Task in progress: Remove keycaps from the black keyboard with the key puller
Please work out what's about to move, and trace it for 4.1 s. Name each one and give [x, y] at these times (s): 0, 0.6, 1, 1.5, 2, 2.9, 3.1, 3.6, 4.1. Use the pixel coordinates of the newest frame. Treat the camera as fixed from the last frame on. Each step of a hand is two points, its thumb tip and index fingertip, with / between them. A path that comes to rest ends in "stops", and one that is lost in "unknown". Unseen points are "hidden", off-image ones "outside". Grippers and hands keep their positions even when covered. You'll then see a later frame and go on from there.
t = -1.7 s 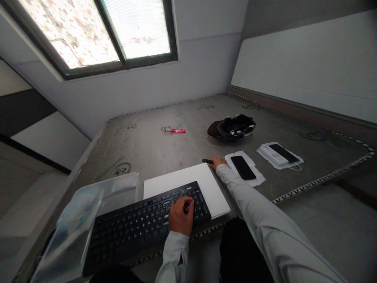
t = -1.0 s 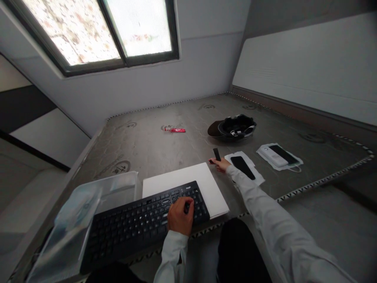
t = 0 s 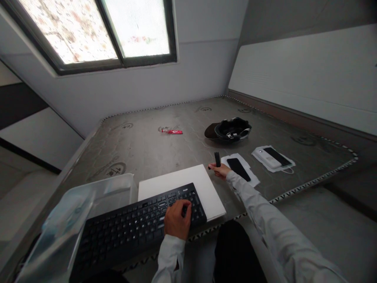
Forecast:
black key puller: [217, 160] [214, 161] [215, 160] [212, 163] [212, 164] [211, 166] [211, 166] [214, 161] [223, 153]
right hand: [209, 166]/[209, 168] [211, 168]/[213, 168] stops

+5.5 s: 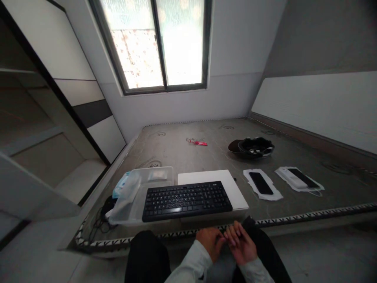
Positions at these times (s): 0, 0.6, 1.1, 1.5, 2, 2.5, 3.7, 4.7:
black key puller: [245, 225] [239, 226] [241, 226] [241, 226] [241, 226] [238, 224] [265, 213] [240, 178]
left hand: [224, 241]/[223, 241] [219, 243]/[219, 241] [221, 244]/[220, 243] [221, 244]/[220, 243] [221, 245]/[220, 246] [224, 254]/[223, 253] [227, 228]/[228, 228] [224, 206]/[218, 193]
right hand: [239, 225]/[240, 237] [233, 224]/[234, 235] [236, 225]/[237, 236] [236, 224]/[236, 236] [235, 225]/[236, 236] [233, 226]/[234, 235] [256, 209]/[255, 220] [236, 174]/[235, 182]

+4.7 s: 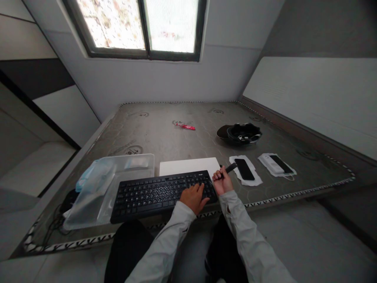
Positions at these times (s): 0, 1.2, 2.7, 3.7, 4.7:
black key puller: [229, 170] [222, 169] [211, 170] [219, 173] [216, 175]
right hand: [225, 165]/[222, 173] [216, 167]/[218, 172] [206, 168]/[205, 175] [211, 169]/[212, 177] [209, 183]/[213, 184]

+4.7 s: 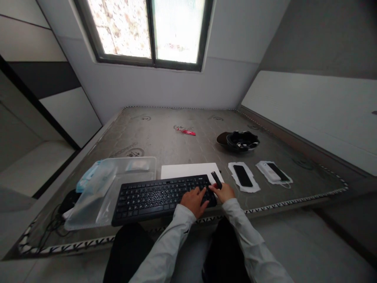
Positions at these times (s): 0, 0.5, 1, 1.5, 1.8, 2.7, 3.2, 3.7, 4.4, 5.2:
black key puller: [217, 180] [231, 176] [233, 171] [227, 170] [228, 170] [231, 178] [231, 182] [226, 180] [216, 178] [218, 177]
right hand: [210, 187]/[213, 189] [222, 182]/[223, 181] [227, 177]/[229, 178] [223, 175]/[225, 174] [225, 174]/[227, 176] [226, 174]/[224, 184] [224, 177]/[224, 184] [219, 175]/[220, 181] [210, 176]/[209, 181] [211, 176]/[209, 180]

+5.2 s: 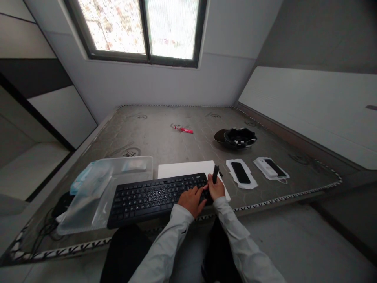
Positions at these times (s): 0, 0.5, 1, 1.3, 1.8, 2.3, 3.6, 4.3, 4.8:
black key puller: [215, 175] [213, 176] [216, 179] [213, 181] [230, 183] [225, 176] [236, 177] [228, 175] [235, 171]
right hand: [208, 174]/[207, 178] [208, 174]/[205, 182] [211, 176]/[207, 181] [210, 177]/[207, 180] [224, 177]/[221, 186] [218, 172]/[217, 181] [228, 181]/[230, 183] [225, 181]/[228, 183] [231, 172]/[232, 175]

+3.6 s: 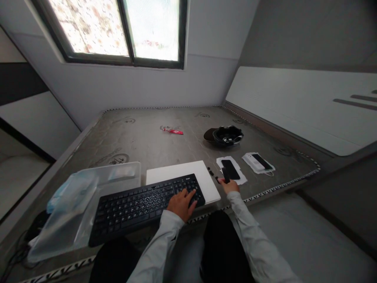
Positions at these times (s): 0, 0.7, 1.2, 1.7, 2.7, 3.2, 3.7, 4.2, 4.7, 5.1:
black key puller: [226, 175] [219, 174] [224, 169] [214, 160] [205, 168] [203, 169] [202, 168] [201, 166] stops
right hand: [218, 180]/[220, 182] [217, 180]/[219, 181] [221, 170]/[222, 173] [209, 160]/[207, 166] [199, 163]/[199, 171] [198, 164]/[198, 171] [198, 164]/[199, 171] [196, 165]/[197, 172] stops

